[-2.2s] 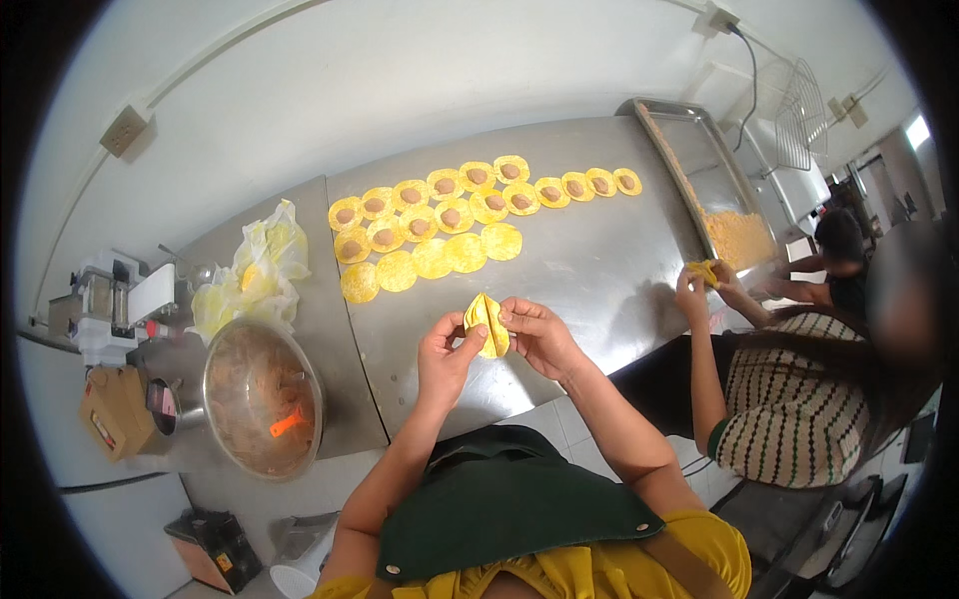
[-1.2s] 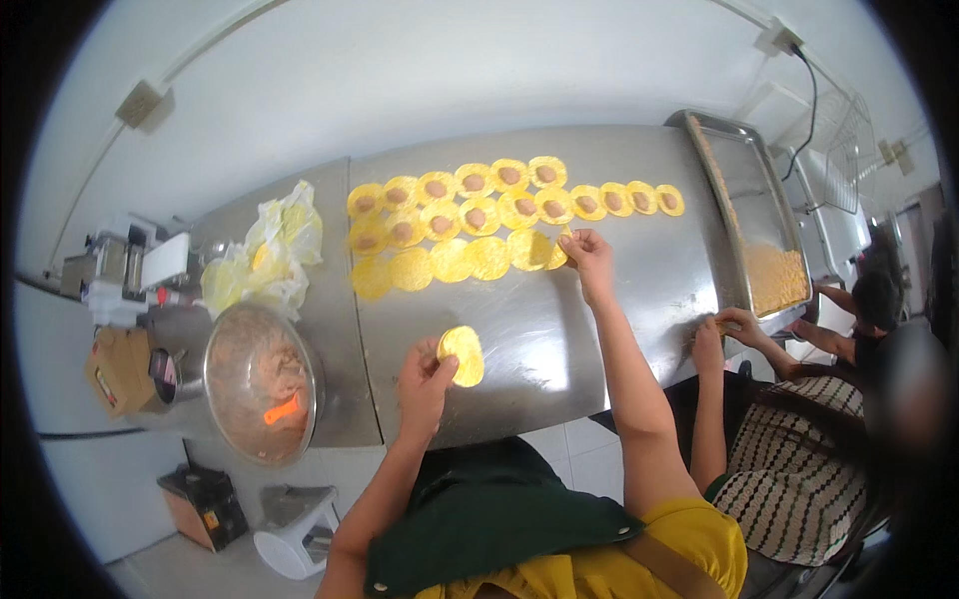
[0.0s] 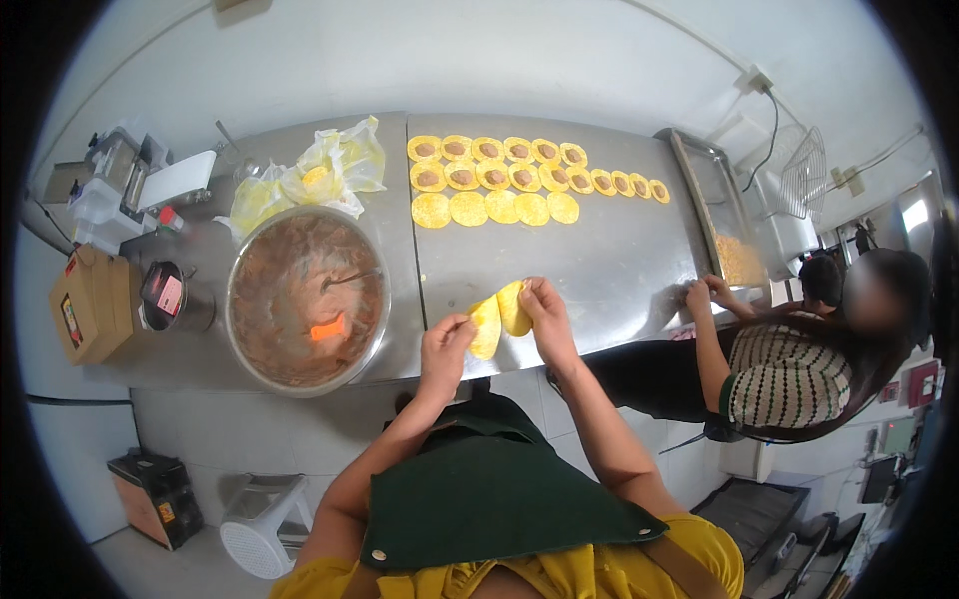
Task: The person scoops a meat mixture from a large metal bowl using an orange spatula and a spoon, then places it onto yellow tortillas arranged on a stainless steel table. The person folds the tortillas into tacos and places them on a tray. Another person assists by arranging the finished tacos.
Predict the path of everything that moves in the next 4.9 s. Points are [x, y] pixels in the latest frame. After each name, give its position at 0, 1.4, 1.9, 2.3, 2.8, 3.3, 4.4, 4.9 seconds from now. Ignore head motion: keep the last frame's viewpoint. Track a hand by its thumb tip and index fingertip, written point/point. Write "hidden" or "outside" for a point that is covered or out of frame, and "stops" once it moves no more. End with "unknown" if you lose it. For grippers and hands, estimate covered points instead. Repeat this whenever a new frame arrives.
stack of yellow wrappers: [484, 326] [547, 236] [562, 241] [566, 243] [580, 232] [576, 241] [457, 311] [434, 361]
round yellow wrapper: [514, 307] [587, 209] stops
left hand: [468, 327]/[474, 326] [535, 234]/[540, 235] [545, 233]/[557, 239] [553, 242]/[561, 240] [572, 235]/[566, 224] [565, 244]/[561, 236] [450, 308]/[455, 304] [434, 357]/[436, 352]
right hand: [523, 293]/[518, 288] [567, 229]/[563, 223] [610, 219]/[609, 217] [615, 211]/[613, 208] [597, 236]/[587, 229] [594, 240]/[591, 233] [473, 299]/[471, 299] [433, 251]/[446, 225]

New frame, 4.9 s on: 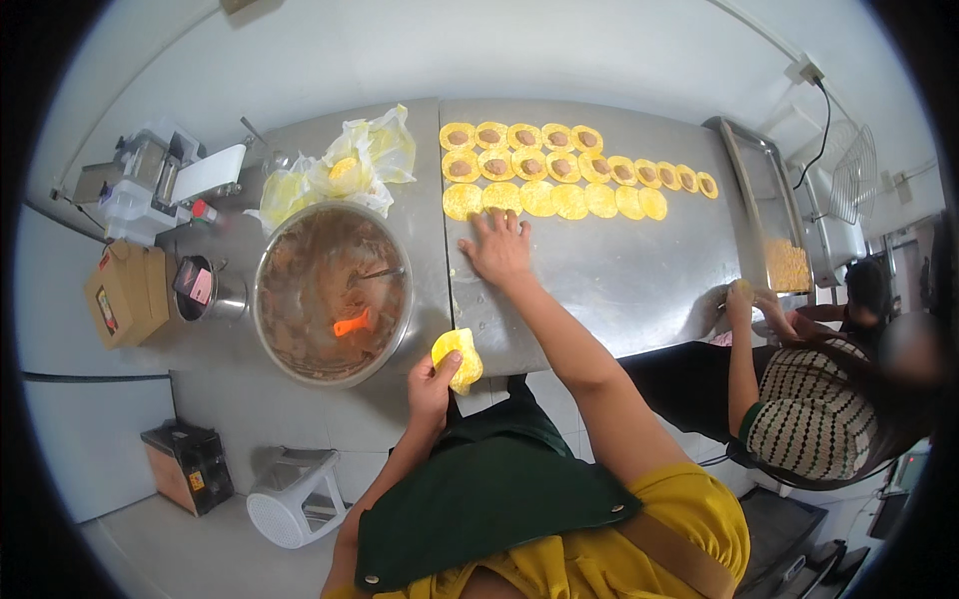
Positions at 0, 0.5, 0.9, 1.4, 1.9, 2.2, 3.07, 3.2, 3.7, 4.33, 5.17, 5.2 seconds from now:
stack of yellow wrappers: [457, 359] [488, 341] [530, 296] [571, 270] [575, 259] [586, 259] [598, 250] [602, 243] [649, 230] [632, 234] [583, 264] [582, 263]
left hand: [457, 355]/[461, 349] [487, 338]/[492, 332] [532, 292]/[535, 289] [567, 264]/[568, 264] [572, 253]/[568, 254] [586, 256]/[582, 257] [596, 245]/[592, 260] [599, 236]/[598, 250] [632, 230]/[636, 228] [626, 233]/[616, 221] [574, 256]/[576, 244] [571, 257]/[574, 245]
right hand: [465, 243]/[478, 216] [542, 231]/[560, 211] [596, 228]/[611, 214] [602, 270]/[592, 266] [609, 257]/[600, 257] [603, 250]/[593, 252] [676, 203]/[678, 198] [679, 199]/[685, 192] [691, 208]/[689, 203] [651, 229]/[633, 228] [711, 215]/[710, 214] [716, 210]/[715, 209]

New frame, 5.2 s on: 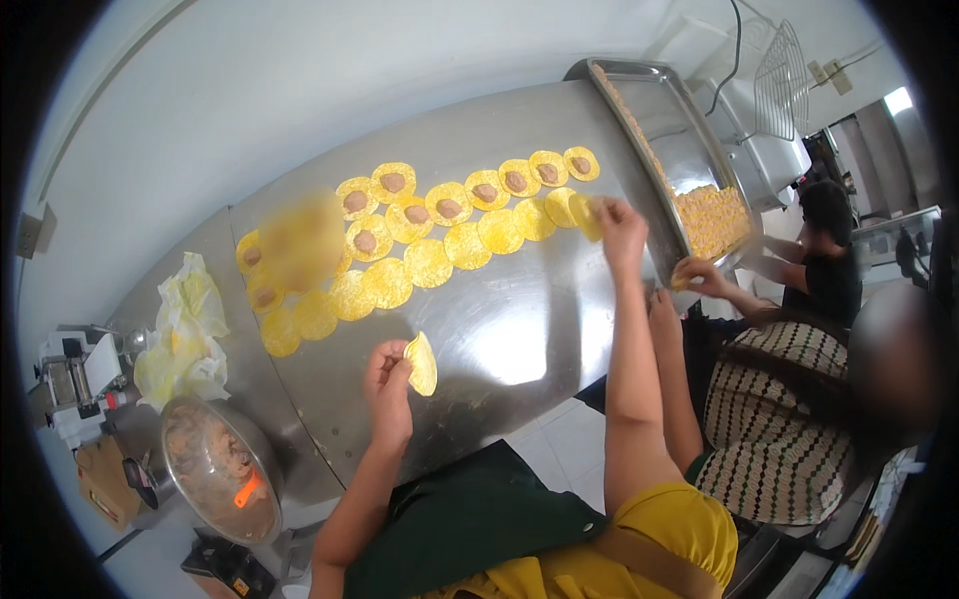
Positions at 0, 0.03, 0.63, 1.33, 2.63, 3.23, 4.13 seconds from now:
stack of yellow wrappers: [421, 364] [420, 361] [418, 361] [396, 376] [363, 432] [346, 436] [348, 407]
left hand: [407, 359]/[405, 343] [405, 360]/[403, 344] [407, 362]/[406, 350] [378, 395]/[370, 384] [337, 455]/[336, 442] [322, 454]/[322, 446] [322, 425]/[321, 414]
right hand: [594, 209]/[594, 205] [600, 198]/[599, 195] [608, 187]/[614, 188] [397, 395]/[386, 382] [336, 458]/[339, 449] [352, 335]/[355, 326] [366, 353]/[348, 354]

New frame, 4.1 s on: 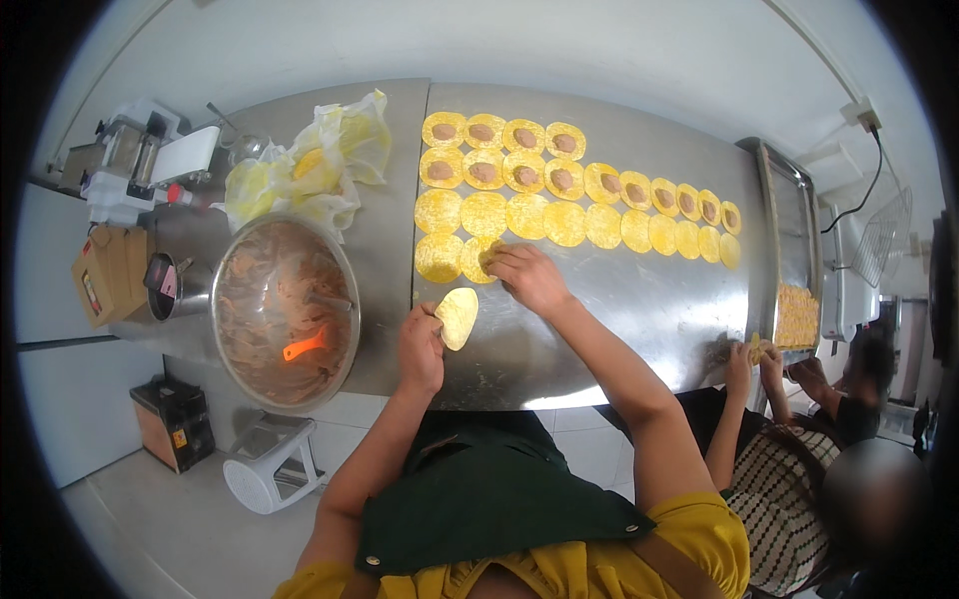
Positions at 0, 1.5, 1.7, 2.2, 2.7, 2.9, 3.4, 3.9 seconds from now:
stack of yellow wrappers: [457, 317] [485, 226] [491, 231] [505, 242] [519, 253] stops
stack of yellow wrappers: hidden hidden hidden hidden [354, 170] [356, 288] [514, 348] [495, 331]
left hand: [434, 321]/[440, 310] [456, 341]/[469, 326] [311, 359]/[311, 344] [241, 356]/[234, 348] [263, 351]/[262, 322] [337, 342]/[338, 308] [516, 361]/[517, 349] [492, 340]/[491, 333]
right hand: [505, 276]/[490, 269] [478, 236]/[466, 220] [335, 173]/[328, 169] [335, 172]/[341, 168] [376, 157]/[374, 163] [398, 295]/[401, 295] [531, 354]/[517, 342] [557, 273]/[558, 266]

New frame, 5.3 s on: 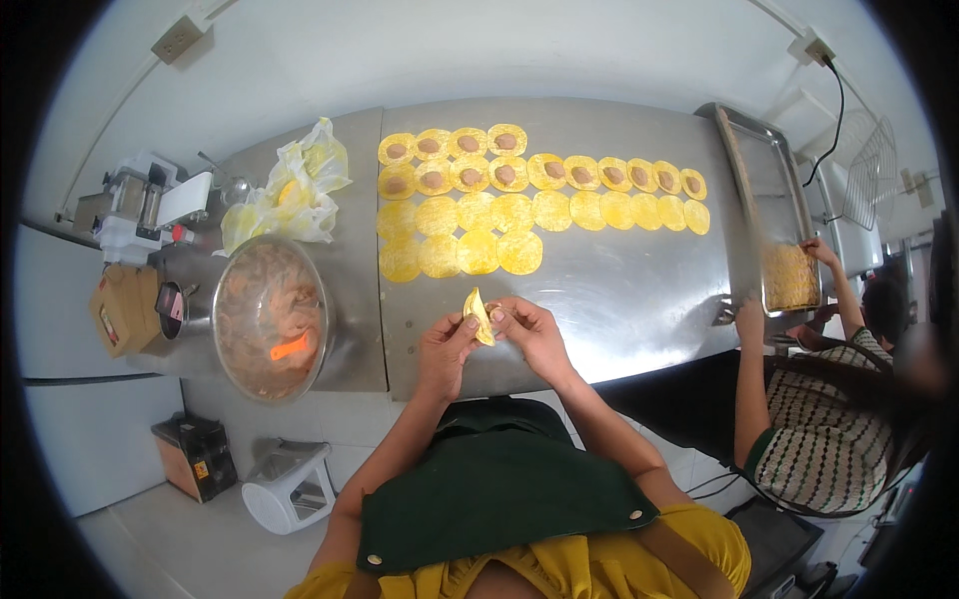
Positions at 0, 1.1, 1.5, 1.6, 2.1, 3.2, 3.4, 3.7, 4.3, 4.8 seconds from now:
stack of yellow wrappers: [478, 316] [479, 305] [481, 304] [481, 306] [485, 312] [475, 305] [478, 308] [483, 306] [521, 293] [526, 286]
left hand: [472, 323]/[478, 316] [485, 328]/[476, 318] [484, 324]/[480, 317] [482, 321]/[481, 317] [481, 318]/[481, 315] [464, 303]/[469, 301] [465, 308]/[469, 306] [472, 305]/[478, 304] [505, 295]/[514, 287] [513, 287]/[507, 273]
right hand: [495, 317]/[489, 310] [496, 314]/[489, 314] [493, 315]/[492, 317] [493, 315]/[492, 315] [499, 312]/[496, 311] [559, 256]/[561, 250] [571, 247]/[575, 244] [569, 246]/[580, 239] [608, 245]/[610, 244] [597, 247]/[602, 240]

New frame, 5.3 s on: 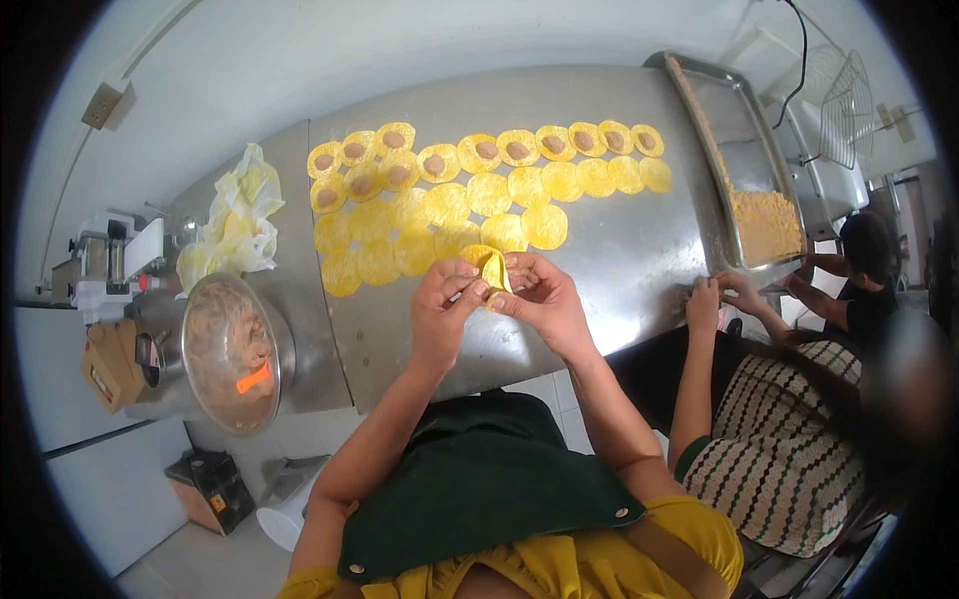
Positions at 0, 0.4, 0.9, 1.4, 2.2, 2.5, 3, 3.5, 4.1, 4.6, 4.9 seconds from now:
stack of yellow wrappers: [489, 274] [487, 286] [476, 297] [511, 278] [491, 311] [497, 299] [510, 299] [483, 326] [505, 293] [469, 305] [454, 321]
round yellow wrapper: hidden [541, 236] [582, 217] stops
round yellow wrapper: hidden hidden hidden hidden hidden hidden hidden hidden hidden [508, 284] [636, 218]
left hand: [480, 286]/[469, 270] [467, 288]/[460, 272] [462, 295]/[457, 282] [498, 277]/[493, 266] [474, 304]/[477, 291] [481, 299]/[481, 288] [495, 303]/[495, 294] [461, 315]/[471, 302] [484, 300]/[485, 288] [447, 297]/[465, 281] [427, 316]/[448, 294]
right hand: [499, 294]/[499, 265] [558, 228]/[557, 224] [597, 210]/[601, 205] [529, 273]/[515, 266] [623, 208]/[627, 203] [561, 252]/[555, 247] [515, 309]/[515, 285] [654, 211]/[653, 206] [531, 293]/[520, 281] [525, 281]/[521, 270] [649, 221]/[648, 213]

